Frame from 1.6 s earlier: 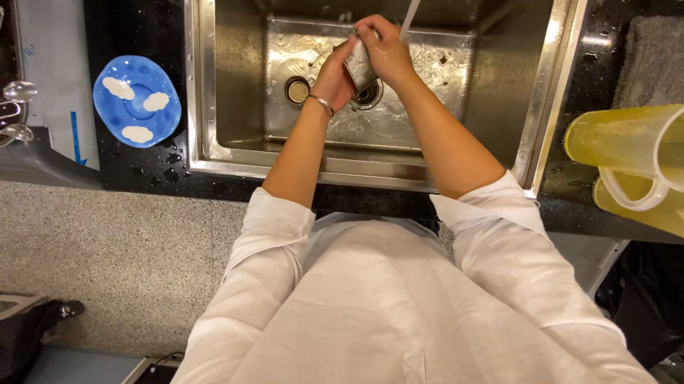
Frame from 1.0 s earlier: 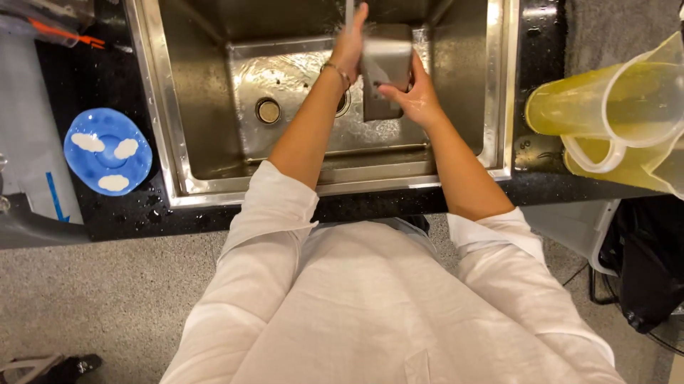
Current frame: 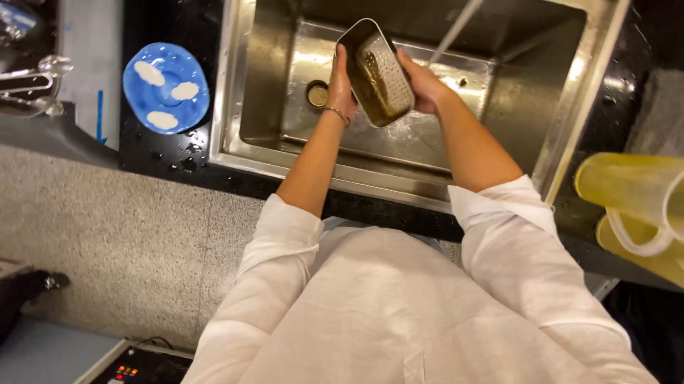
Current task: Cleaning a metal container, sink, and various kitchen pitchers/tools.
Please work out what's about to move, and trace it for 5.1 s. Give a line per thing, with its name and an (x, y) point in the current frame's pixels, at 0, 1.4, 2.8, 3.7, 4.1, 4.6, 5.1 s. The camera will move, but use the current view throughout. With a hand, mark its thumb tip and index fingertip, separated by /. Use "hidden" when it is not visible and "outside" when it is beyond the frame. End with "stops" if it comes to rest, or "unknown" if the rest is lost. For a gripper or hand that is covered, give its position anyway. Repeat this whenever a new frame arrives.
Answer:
perforated rectangular metal container: (375, 73) (431, 111) (407, 100) (433, 69) (374, 55) (438, 56) (465, 98)
left hand: (337, 45)/(356, 50) (414, 67)/(409, 62) (370, 53)/(380, 84) (401, 48)/(404, 38) (346, 86)/(334, 55) (391, 34)/(404, 46) (437, 44)/(435, 52)
right hand: (402, 51)/(381, 68) (460, 131)/(456, 113) (467, 83)/(436, 88) (482, 75)/(477, 64) (412, 39)/(411, 29) (473, 87)/(497, 50) (517, 117)/(507, 110)

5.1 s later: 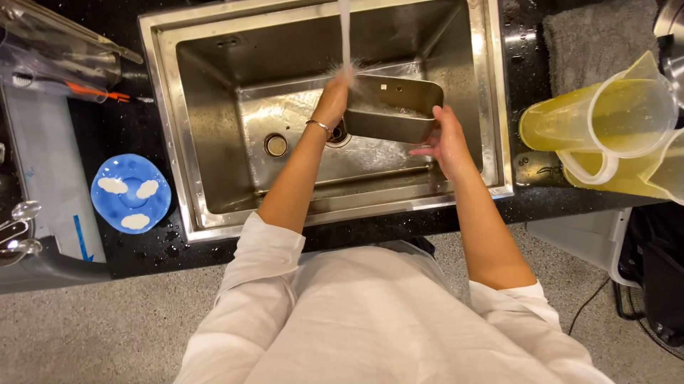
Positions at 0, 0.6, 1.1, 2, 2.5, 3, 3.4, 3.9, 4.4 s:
perforated rectangular metal container: (392, 109) (297, 101) (336, 90) (340, 101) (297, 118) (364, 107) (397, 94) (330, 107) (298, 108)
left hand: (349, 74)/(354, 79) (276, 127)/(263, 109) (305, 107)/(294, 82) (307, 107)/(307, 102) (256, 128)/(260, 128) (319, 100)/(323, 93) (356, 61)/(362, 59) (273, 97)/(297, 98) (286, 129)/(263, 93)
right hand: (436, 110)/(430, 105) (329, 68)/(321, 79) (373, 87)/(366, 50) (391, 73)/(373, 63) (315, 65)/(297, 89) (398, 70)/(383, 83) (441, 87)/(413, 95) (367, 71)/(346, 87) (330, 78)/(317, 96)

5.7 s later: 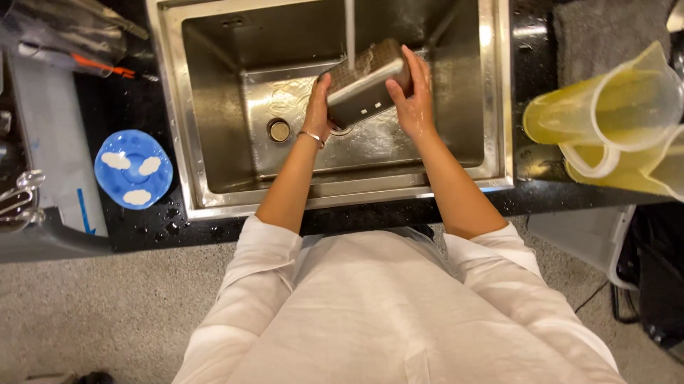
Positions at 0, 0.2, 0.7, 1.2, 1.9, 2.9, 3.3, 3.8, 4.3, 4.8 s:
perforated rectangular metal container: (367, 83) (333, 80) (332, 66) (397, 80) (295, 95) (372, 96) (399, 75) (293, 109) (287, 105) (248, 54)
left hand: (326, 73)/(331, 68) (297, 81)/(305, 76) (280, 73)/(292, 61) (372, 66)/(356, 51) (301, 127)/(255, 84) (356, 119)/(334, 69) (352, 82)/(353, 77) (294, 111)/(278, 115) (308, 159)/(273, 124) (224, 74)/(244, 70)
right hand: (386, 80)/(406, 46) (370, 50)/(366, 33) (385, 50)/(374, 34) (432, 76)/(435, 65) (322, 47)/(330, 56) (414, 89)/(410, 68) (435, 66)/(437, 55) (336, 94)/(325, 111) (335, 70)/(309, 84) (296, 46)/(294, 48)

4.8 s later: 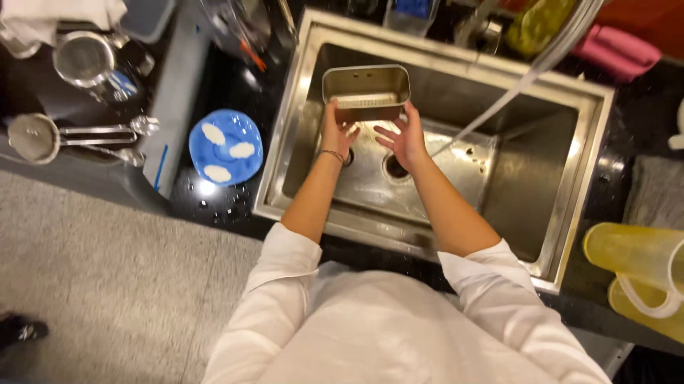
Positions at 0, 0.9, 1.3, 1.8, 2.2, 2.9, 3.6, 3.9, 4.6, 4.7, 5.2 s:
perforated rectangular metal container: (367, 93) (360, 79) (360, 79) (360, 79) (360, 79) (360, 79) hidden hidden hidden hidden hidden
left hand: (332, 98)/(344, 100) (323, 88)/(335, 94) (397, 102)/(414, 110) (400, 151)/(397, 154) (380, 142)/(374, 149) (396, 150)/(384, 150) (345, 129)/(340, 132) (340, 128)/(333, 140) (322, 117)/(320, 121) (322, 118)/(320, 121) (328, 121)/(319, 126)
right hand: (409, 102)/(398, 100) (400, 103)/(398, 104) (432, 115)/(423, 119) (444, 171)/(456, 168) (435, 175)/(448, 163) (400, 183)/(405, 158) (395, 186)/(394, 172) (400, 179)/(393, 171) (367, 189)/(355, 181) (352, 184)/(340, 170) (327, 168)/(324, 151)

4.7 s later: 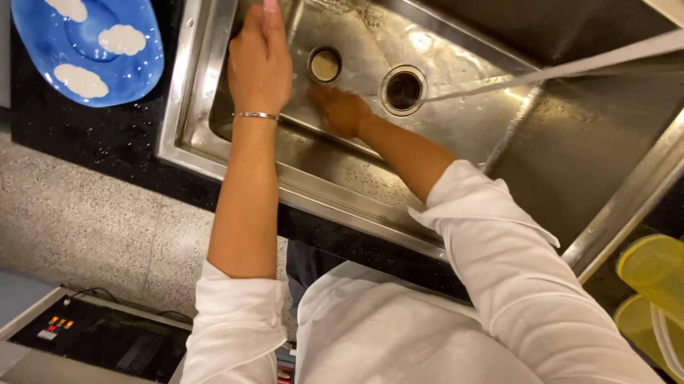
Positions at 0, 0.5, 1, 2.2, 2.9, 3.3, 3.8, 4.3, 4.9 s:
left hand: (272, 2)/(275, 8) (283, 12)/(272, 17) (310, 23)/(299, 32) (338, 42)/(319, 45) (344, 62)/(329, 52) (340, 73)/(327, 60) (340, 73)/(327, 58) (342, 79)/(329, 62) (333, 85)/(319, 68)
right hand: (327, 115)/(313, 91) (295, 85)/(294, 54) (428, 102)/(430, 92) (449, 98)/(447, 83) (397, 152)/(402, 162) (433, 111)/(439, 122) (422, 81)/(419, 79) (451, 183)/(460, 193) (488, 88)/(512, 61)

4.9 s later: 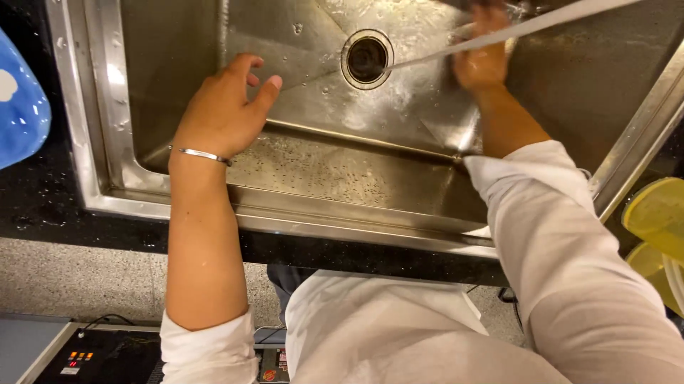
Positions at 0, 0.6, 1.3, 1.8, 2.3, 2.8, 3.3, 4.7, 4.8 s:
left hand: (276, 84)/(257, 65) (267, 77)/(246, 59) (260, 65)/(238, 53) (264, 61)/(240, 47) (254, 62)/(225, 45) (252, 66)/(222, 54) (275, 80)/(249, 58) (321, 110)/(308, 91) (338, 86)/(332, 73)
right hand: (458, 41)/(480, 5) (422, 37)/outside (315, 49)/(311, 6) (361, 99)/(338, 75) (337, 88)/(317, 63) (279, 48)/(286, 38) (364, 107)/(366, 90) (391, 29)/(392, 64) outside/(416, 35)

